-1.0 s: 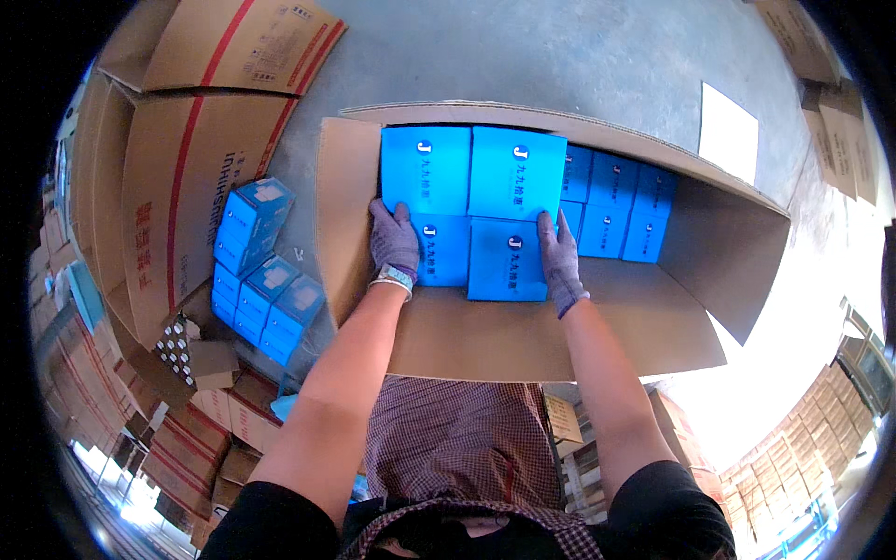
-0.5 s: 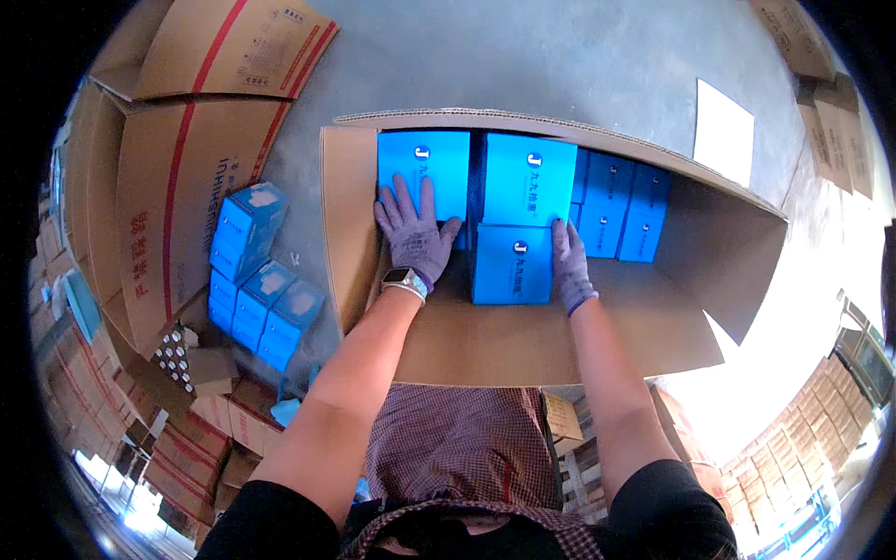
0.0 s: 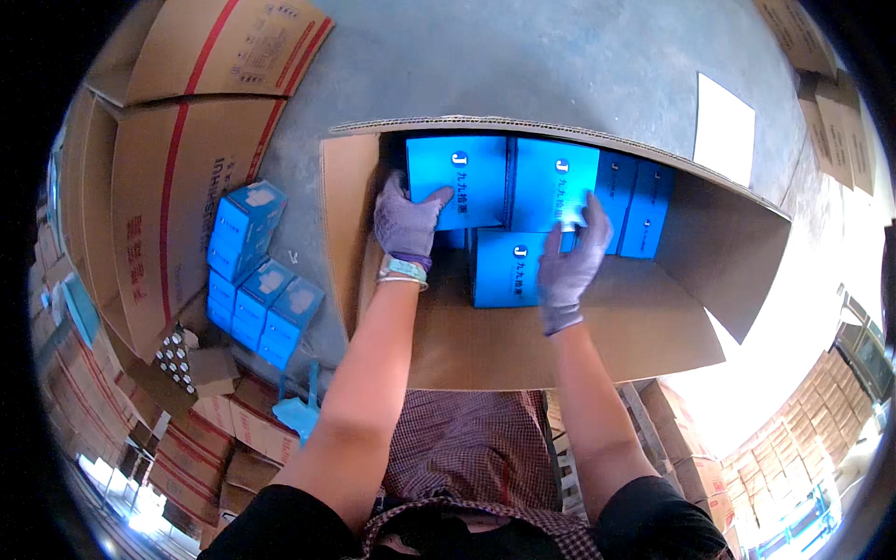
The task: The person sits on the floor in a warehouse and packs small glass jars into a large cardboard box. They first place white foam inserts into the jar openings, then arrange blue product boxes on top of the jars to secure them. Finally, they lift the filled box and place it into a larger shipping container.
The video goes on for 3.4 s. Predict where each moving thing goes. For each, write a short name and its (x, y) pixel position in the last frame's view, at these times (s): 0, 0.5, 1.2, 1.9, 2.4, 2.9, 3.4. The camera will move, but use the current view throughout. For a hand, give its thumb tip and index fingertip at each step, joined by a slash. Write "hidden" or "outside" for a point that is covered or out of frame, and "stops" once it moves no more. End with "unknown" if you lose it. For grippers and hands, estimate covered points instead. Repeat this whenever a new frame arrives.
blue product box: (458, 182) (457, 171) (473, 165) (495, 174) (448, 171) (455, 154) (455, 154)
blue product box: (553, 186) (553, 186) (553, 186) (553, 186) (596, 186) (588, 188) (498, 180)
left hand: (451, 195)/(389, 168) (435, 188)/(418, 170) (449, 196)/(415, 174) (477, 194)/(432, 176) (445, 204)/(424, 168) (427, 156)/(424, 155) (458, 199)/(448, 183)
right hand: (544, 227)/(577, 198) (433, 240)/(459, 182) (456, 248)/(475, 184) (463, 273)/(477, 203) (621, 207)/(641, 192) (640, 205)/(643, 217) (552, 199)/(579, 184)

